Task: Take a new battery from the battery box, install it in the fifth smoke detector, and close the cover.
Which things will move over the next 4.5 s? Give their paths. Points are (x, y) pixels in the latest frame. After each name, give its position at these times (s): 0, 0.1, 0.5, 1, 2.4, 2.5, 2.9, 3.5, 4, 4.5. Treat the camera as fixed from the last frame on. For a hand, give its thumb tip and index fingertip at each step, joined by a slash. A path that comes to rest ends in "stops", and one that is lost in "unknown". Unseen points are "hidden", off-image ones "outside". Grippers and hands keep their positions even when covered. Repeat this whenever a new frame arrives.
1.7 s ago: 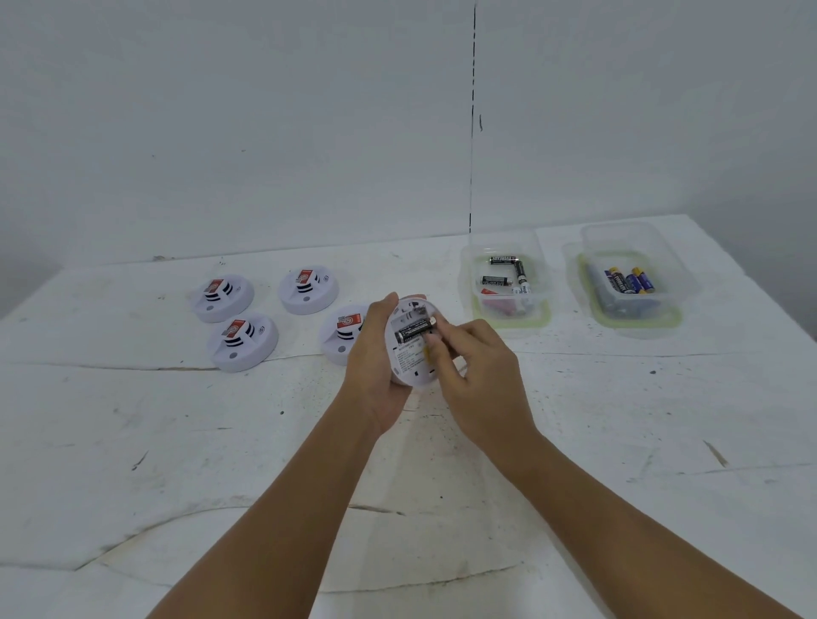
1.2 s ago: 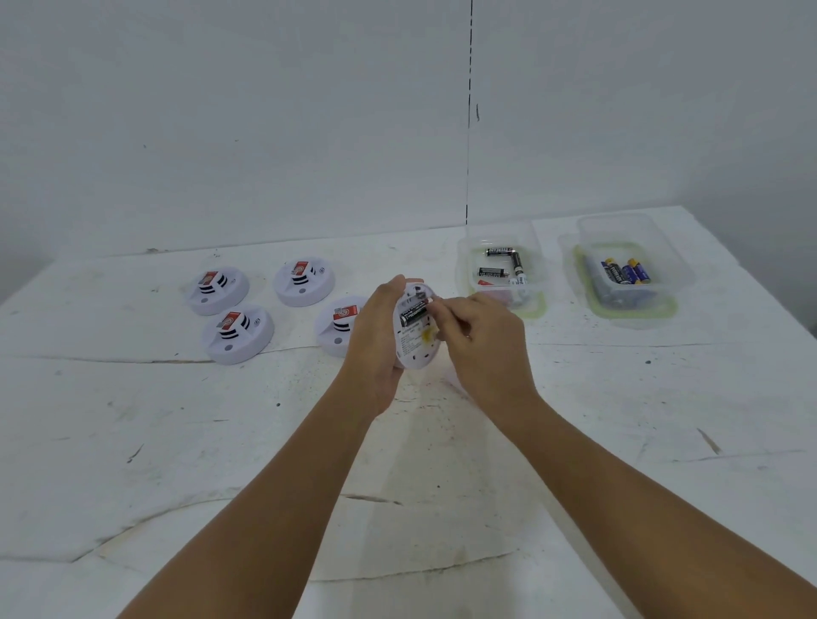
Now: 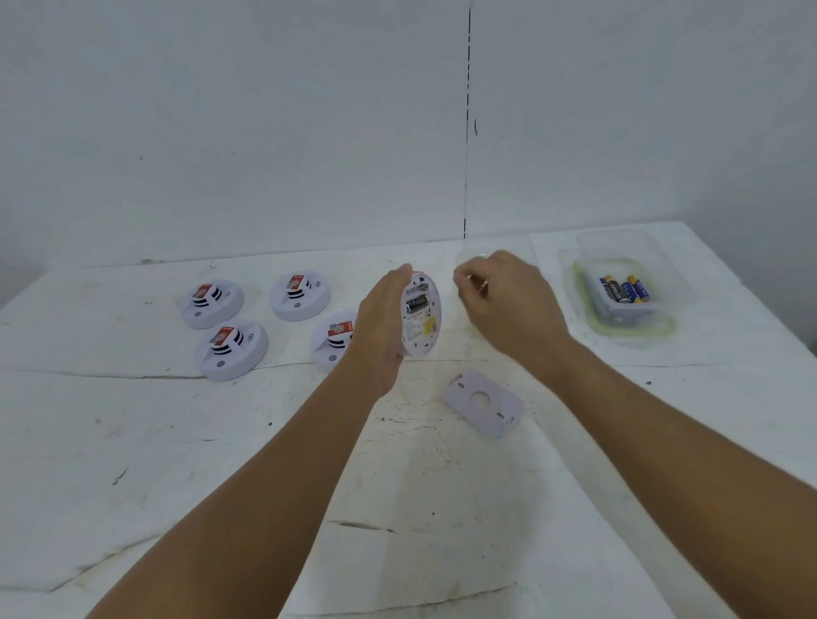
white round smoke detector: (419, 314) (421, 310) (422, 302) (408, 307) (391, 352) (391, 352) (387, 352) (394, 353) (394, 346) (398, 345)
black AA battery: hidden hidden (484, 287) (486, 246) (389, 339) (388, 338) (382, 336) (388, 333) (389, 327) (395, 322)
left hand: (410, 266)/(425, 282) (412, 264)/(429, 279) (410, 258)/(429, 271) (393, 270)/(418, 278) (383, 311)/(408, 318) (383, 310)/(408, 314) (379, 309)/(403, 310) (388, 307)/(417, 309) (388, 299)/(421, 305) (392, 299)/(424, 303)
right hand: (462, 273)/(456, 274) (482, 259)/(474, 254) (505, 280)/(492, 274) (490, 252)/(484, 228) (389, 351)/(391, 330) (385, 349)/(393, 328) (380, 351)/(388, 325) (385, 345)/(400, 317) (382, 336)/(389, 315) (388, 341)/(401, 327)

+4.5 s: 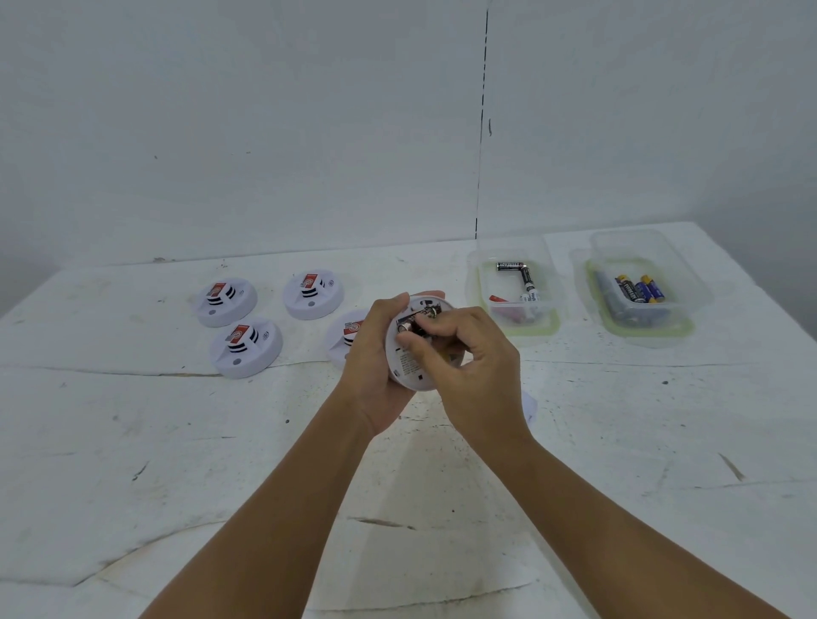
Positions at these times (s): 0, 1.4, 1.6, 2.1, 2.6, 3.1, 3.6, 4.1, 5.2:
white round smoke detector: (416, 343) (423, 343) (422, 342) (413, 338) (416, 336) (416, 341) (417, 350) (410, 344) (425, 358)
white detector cover plate: (527, 408) (527, 408) (527, 408) (527, 408) (527, 408) (527, 408) (527, 408) (493, 403) (449, 369)
left hand: (411, 297)/(442, 302) (416, 300)/(446, 302) (413, 300)/(440, 303) (405, 297)/(429, 298) (407, 296)/(432, 298) (408, 298)/(433, 301) (412, 307)/(437, 310) (402, 305)/(416, 304) (410, 315)/(445, 321)
right hand: (408, 339)/(420, 325) (416, 339)/(427, 328) (414, 335)/(425, 324) (413, 325)/(414, 318) (409, 322)/(420, 315) (404, 327)/(445, 320) (405, 333)/(436, 325) (451, 408)/(484, 357) (426, 376)/(444, 321)

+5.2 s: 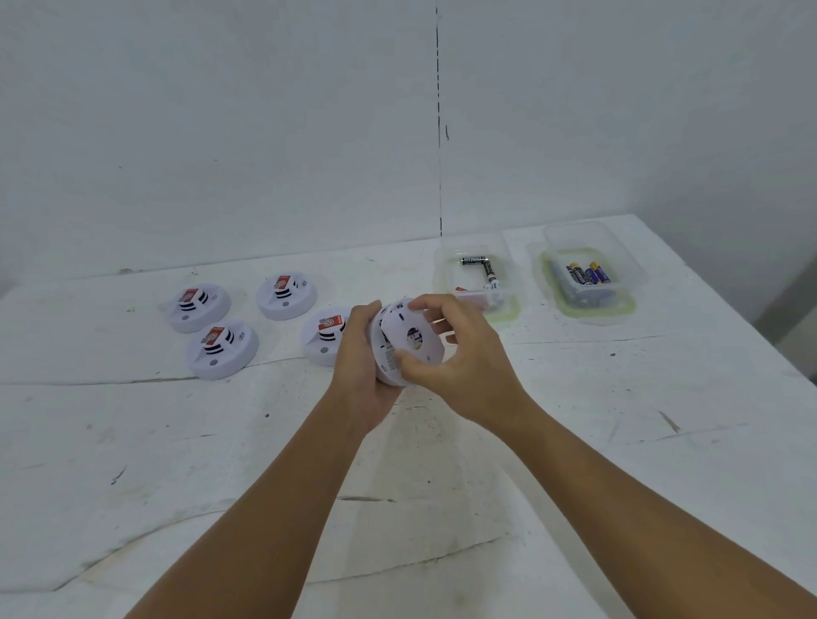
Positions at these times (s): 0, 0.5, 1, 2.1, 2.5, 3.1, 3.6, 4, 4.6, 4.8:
white round smoke detector: (397, 345) (395, 339) (394, 337) (393, 332) (415, 335) (430, 345) (424, 341) (426, 337) (429, 342) (431, 344)
left hand: (380, 305)/(414, 310) (378, 300)/(411, 305) (378, 298)/(407, 305) (379, 292)/(400, 300) (398, 308)/(421, 313) (396, 329)/(408, 325) (382, 324)/(400, 332) (397, 323)/(404, 328) (398, 328)/(411, 325) (400, 329)/(412, 319)
right hand: (397, 357)/(411, 307) (389, 352)/(402, 306) (384, 344)/(414, 300) (393, 327)/(415, 309) (425, 313)/(422, 308) (450, 308)/(453, 312) (451, 320)/(441, 309) (453, 325)/(445, 306) (441, 368)/(445, 309) (440, 370)/(450, 312)

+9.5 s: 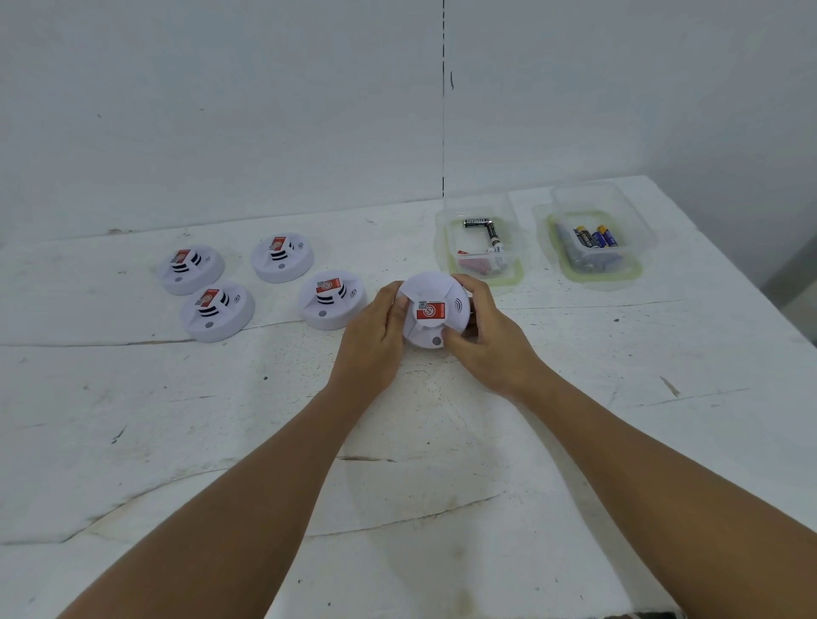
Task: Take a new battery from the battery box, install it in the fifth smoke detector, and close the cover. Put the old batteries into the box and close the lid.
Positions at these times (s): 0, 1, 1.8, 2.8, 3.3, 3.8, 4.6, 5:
white round smoke detector: (433, 309) (433, 309) (432, 309) (381, 234) (385, 244) stops
clear plastic battery box: (480, 236) (480, 236) (480, 236) (480, 236) (480, 236) (480, 236) (484, 258) (461, 292)
left hand: (401, 295)/(413, 285) (401, 294)/(413, 285) (399, 294)/(412, 286) (364, 232)/(362, 231) (364, 238)/(359, 250) (383, 221)/(378, 230) (440, 266)/(446, 294) (414, 301)/(412, 310)
right hand: (444, 334)/(451, 280) (442, 334)/(451, 280) (440, 330)/(446, 279) (382, 237)/(393, 232) (395, 246)/(408, 247) (445, 234)/(437, 215) (473, 278)/(467, 290) (466, 289)/(464, 275)

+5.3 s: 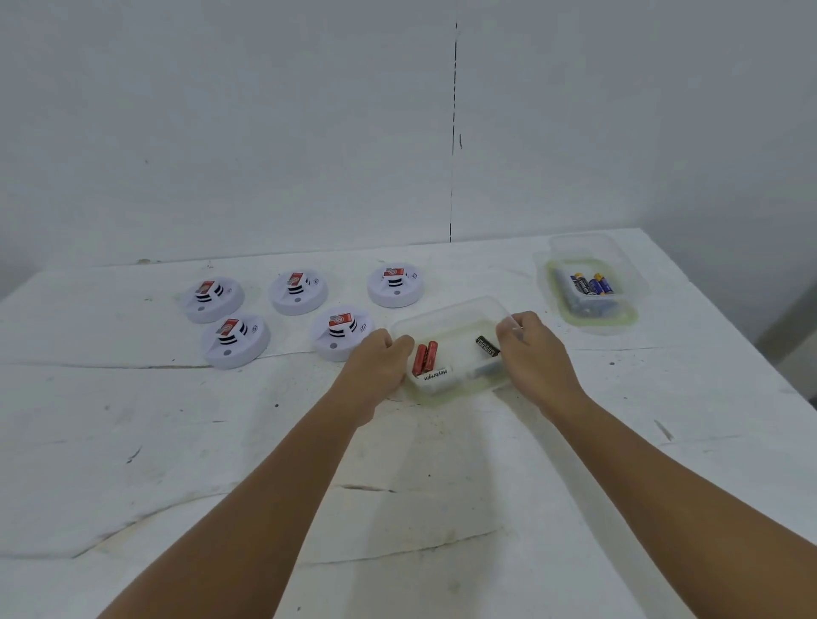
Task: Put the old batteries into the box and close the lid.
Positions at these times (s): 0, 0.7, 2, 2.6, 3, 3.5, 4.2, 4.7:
clear plastic battery box: (453, 348) (345, 376) (317, 399) stops
clear lid with green rim: (467, 364) (467, 364) (460, 355) (444, 299) (424, 294) (335, 355) (315, 379) (317, 379)
left hand: (405, 345)/(397, 350) (285, 369)/(282, 387) (325, 318)/(299, 351) (353, 312)/(335, 344) (362, 302)/(358, 317) (274, 340)/(264, 354) (247, 373)/(233, 379) (257, 369)/(240, 377)
right hand: (505, 325)/(505, 325) (410, 341)/(412, 350) (394, 399)/(407, 375) (427, 294)/(444, 301) (487, 235)/(503, 253) (388, 318)/(412, 331) (362, 343)/(372, 339) (362, 343)/(368, 348)

